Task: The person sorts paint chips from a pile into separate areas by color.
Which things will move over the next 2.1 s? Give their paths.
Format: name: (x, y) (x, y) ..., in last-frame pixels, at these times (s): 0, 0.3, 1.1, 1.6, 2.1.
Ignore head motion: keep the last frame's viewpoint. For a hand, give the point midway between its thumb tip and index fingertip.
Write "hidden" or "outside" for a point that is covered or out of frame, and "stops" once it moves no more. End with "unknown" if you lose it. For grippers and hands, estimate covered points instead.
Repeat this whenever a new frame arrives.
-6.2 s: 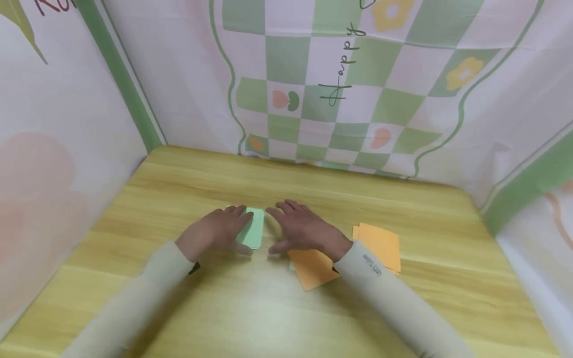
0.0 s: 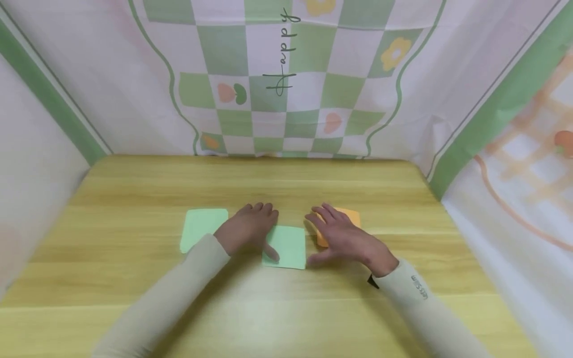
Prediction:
right hand: (320, 240) (313, 244) (307, 248) stops

